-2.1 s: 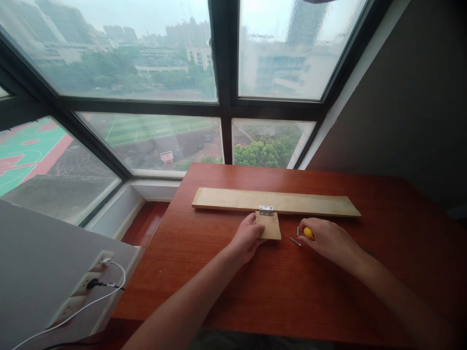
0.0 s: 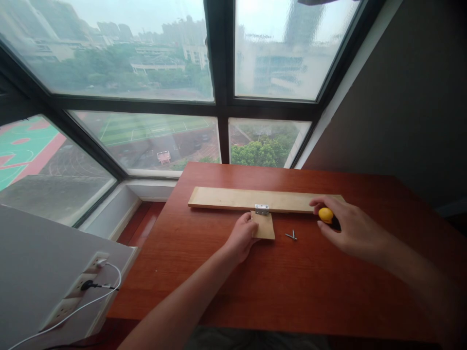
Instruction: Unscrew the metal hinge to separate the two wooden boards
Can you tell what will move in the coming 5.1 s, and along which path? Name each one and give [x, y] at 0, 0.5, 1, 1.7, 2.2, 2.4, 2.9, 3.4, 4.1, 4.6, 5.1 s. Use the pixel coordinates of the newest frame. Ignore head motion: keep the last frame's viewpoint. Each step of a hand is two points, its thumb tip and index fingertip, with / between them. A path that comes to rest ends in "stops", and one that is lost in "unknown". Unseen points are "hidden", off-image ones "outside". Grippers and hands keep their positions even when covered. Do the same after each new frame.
yellow and black screwdriver: [327, 217] [338, 197] [314, 192] [278, 179] [277, 180] [277, 180] [279, 179] [288, 180] stops
small square wooden board: [263, 227] [256, 232] [252, 232] [252, 233] [252, 229] [258, 239] stops
left hand: [262, 229]/[263, 216] [258, 230]/[257, 218] [247, 225]/[246, 216] [254, 218]/[250, 192] [252, 215]/[246, 188] [258, 221]/[251, 192] [255, 214]/[249, 190] stops
right hand: [321, 221]/[312, 209] [327, 192]/[326, 189] [311, 180]/[314, 175] [282, 172]/[284, 159] [279, 170]/[280, 159] [279, 170]/[280, 160] [282, 168]/[284, 159] [291, 167]/[292, 158] [286, 165]/[290, 158] stops

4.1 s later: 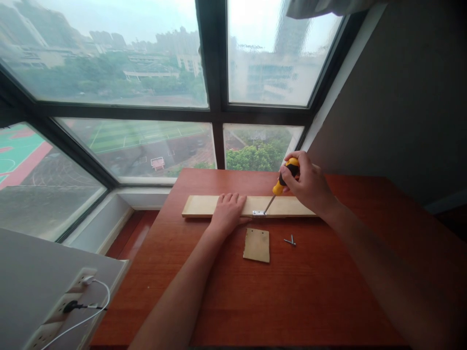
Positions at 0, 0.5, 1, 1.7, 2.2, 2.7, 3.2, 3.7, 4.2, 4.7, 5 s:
right hand: [282, 169]/[285, 162] [282, 170]/[286, 162] [282, 170]/[286, 161] [282, 171]/[286, 162] [283, 171]/[288, 162] [283, 170]/[287, 162] [278, 171]/[287, 162] [281, 168]/[288, 161] [281, 170]/[289, 163] [277, 167]/[289, 163] [286, 167]/[300, 167]

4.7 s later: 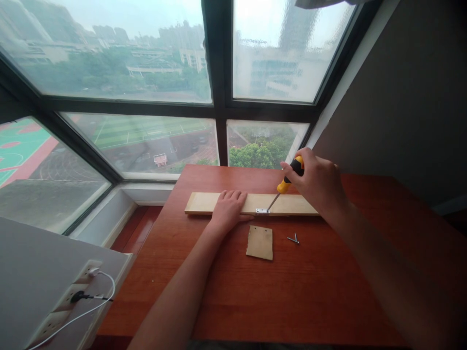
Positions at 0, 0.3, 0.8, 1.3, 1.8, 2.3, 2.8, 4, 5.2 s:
yellow and black screwdriver: [287, 181] [292, 182] [302, 185] [306, 187] [307, 187] [293, 180] [285, 182] [276, 182] [279, 181]
right hand: [282, 164]/[294, 161] [291, 165]/[305, 165] [305, 167]/[318, 172] [311, 170]/[319, 176] [312, 172]/[318, 178] [291, 163]/[308, 165] [268, 162]/[297, 170] [272, 170]/[280, 165] [278, 174]/[277, 166]

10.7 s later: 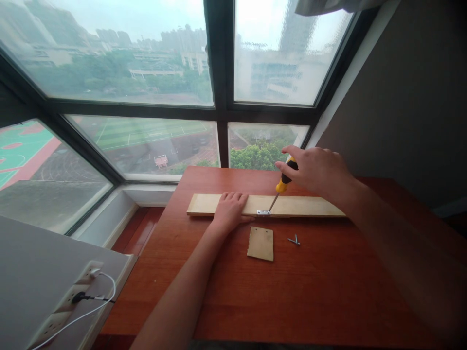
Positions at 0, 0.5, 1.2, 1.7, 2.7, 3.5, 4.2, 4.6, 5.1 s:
right hand: [278, 166]/[283, 155] [274, 164]/[289, 166] [279, 174]/[274, 164] [277, 171]/[278, 159] [280, 169]/[276, 167] [278, 175]/[274, 165] [275, 165]/[288, 166] [276, 167]/[280, 162] [278, 169]/[276, 163]

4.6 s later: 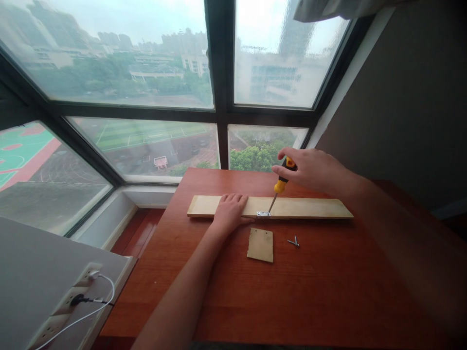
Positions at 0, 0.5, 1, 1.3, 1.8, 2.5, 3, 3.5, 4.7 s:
yellow and black screwdriver: [282, 181] [282, 181] [281, 181] [282, 182] [283, 180] [284, 182] [282, 181] [282, 180] [300, 176]
right hand: [276, 169]/[280, 164] [277, 171]/[276, 165] [277, 166]/[278, 163] [279, 173]/[272, 165] [280, 171]/[276, 161] [281, 171]/[276, 164] [284, 173]/[274, 165] [285, 173]/[274, 163] [300, 159]/[288, 150]

